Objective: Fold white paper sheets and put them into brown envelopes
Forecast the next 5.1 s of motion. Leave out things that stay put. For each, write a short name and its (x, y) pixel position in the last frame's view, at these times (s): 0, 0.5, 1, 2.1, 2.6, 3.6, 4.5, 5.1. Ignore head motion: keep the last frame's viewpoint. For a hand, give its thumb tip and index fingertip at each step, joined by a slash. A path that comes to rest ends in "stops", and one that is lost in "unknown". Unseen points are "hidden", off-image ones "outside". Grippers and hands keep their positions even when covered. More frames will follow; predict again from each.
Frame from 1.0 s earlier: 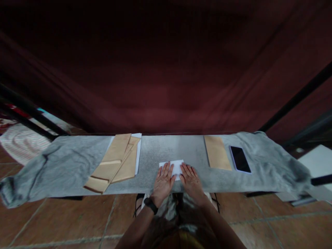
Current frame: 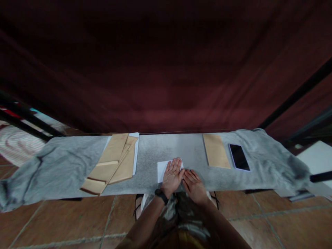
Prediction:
left hand: (182, 171)/(182, 161) (182, 171)/(181, 161) (163, 172)/(161, 162) (172, 175)/(168, 164) (170, 176)/(166, 165) (169, 174)/(171, 165) (169, 169)/(165, 159) (171, 169)/(166, 159)
right hand: (185, 182)/(180, 175) (186, 185)/(181, 177) (186, 185)/(181, 177) (187, 184)/(181, 177) (181, 163)/(177, 159) (188, 178)/(181, 176) (182, 171)/(180, 162) (184, 182)/(182, 170)

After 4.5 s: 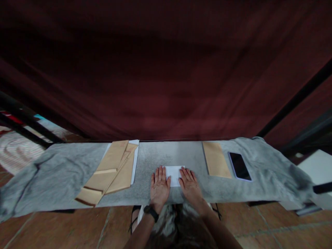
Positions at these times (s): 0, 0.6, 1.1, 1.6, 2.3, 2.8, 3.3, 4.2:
folded white paper sheet: (173, 176) (173, 177) (174, 176) (177, 185) (172, 182) (176, 183) (176, 184) (178, 182)
brown envelope: (113, 156) (113, 156) (113, 156) (113, 156) (113, 156) (113, 156) (108, 162) (157, 190)
left hand: (168, 179)/(165, 168) (171, 178)/(166, 168) (165, 171)/(167, 168) (169, 177)/(167, 176) (161, 189)/(161, 187) (136, 168)/(136, 167) (109, 175)/(111, 172) (171, 215)/(167, 184)
right hand: (182, 180)/(179, 171) (184, 192)/(182, 179) (185, 194)/(183, 183) (188, 192)/(181, 180) (178, 190)/(176, 185) (187, 179)/(188, 175) (187, 180)/(187, 174) (175, 191)/(172, 186)

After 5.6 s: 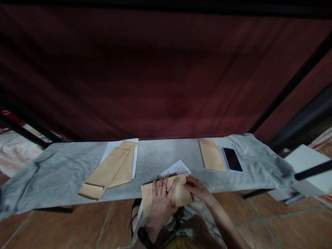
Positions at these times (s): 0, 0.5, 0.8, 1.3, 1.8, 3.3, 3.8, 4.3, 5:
brown envelope: (166, 194) (167, 201) (171, 199) (150, 195) (144, 193) (156, 186) (159, 185) (160, 184) (165, 167)
left hand: (175, 202)/(176, 180) (179, 214)/(179, 188) (168, 211)/(172, 187) (146, 205)/(145, 184) (139, 206)/(139, 182) (152, 200)/(151, 174) (154, 199)/(157, 173) (154, 196)/(158, 173) (172, 183)/(169, 180)

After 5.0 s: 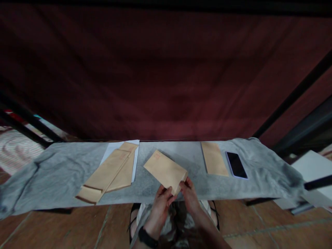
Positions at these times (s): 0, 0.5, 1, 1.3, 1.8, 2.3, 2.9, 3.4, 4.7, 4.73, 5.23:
left hand: (173, 189)/(169, 185) (161, 184)/(162, 177) (169, 171)/(168, 162) (174, 164)/(172, 155) (173, 169)/(175, 160) (171, 184)/(173, 173) (165, 189)/(171, 183) (164, 189)/(172, 182) (172, 166)/(171, 157) (172, 168)/(171, 159) (164, 189)/(159, 178)
right hand: (180, 182)/(179, 178) (184, 182)/(181, 176) (175, 188)/(168, 181) (173, 188)/(168, 181) (174, 188)/(168, 182) (177, 187)/(170, 184) (165, 165)/(163, 159) (171, 179)/(168, 171) (172, 198)/(167, 187) stops

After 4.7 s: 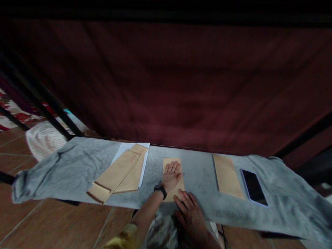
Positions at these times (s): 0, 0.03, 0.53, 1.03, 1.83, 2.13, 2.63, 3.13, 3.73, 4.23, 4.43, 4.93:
left hand: (181, 175)/(181, 166) (181, 177)/(180, 167) (171, 200)/(166, 186) (171, 193)/(164, 178) (175, 191)/(170, 180) (165, 194)/(166, 182) (181, 171)/(179, 162) (183, 179)/(183, 168) (174, 215)/(182, 199) (174, 217)/(182, 201) (174, 218)/(182, 201) (174, 216)/(181, 200)
right hand: (179, 212)/(174, 198) (179, 212)/(174, 198) (179, 211)/(174, 198) (177, 207)/(175, 195) (181, 197)/(176, 204) (182, 209)/(178, 196) (182, 210)/(177, 197) (183, 209)/(177, 197) (184, 198)/(178, 191) (173, 172)/(172, 165) (173, 170)/(173, 162) (180, 198)/(177, 185)

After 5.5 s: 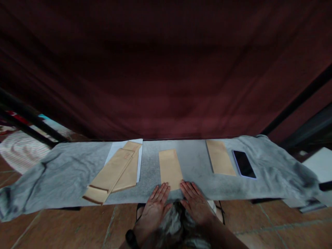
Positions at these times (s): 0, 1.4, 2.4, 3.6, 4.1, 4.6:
brown envelope: (171, 169) (171, 169) (170, 170) (192, 166) (221, 158) (220, 157)
left hand: (170, 204)/(171, 188) (169, 188)/(163, 176) unknown
right hand: (184, 201)/(180, 186) (185, 199)/(180, 185) (185, 196)/(181, 184) (200, 183)/(200, 189) (225, 174)/(226, 175) (227, 172)/(225, 175)

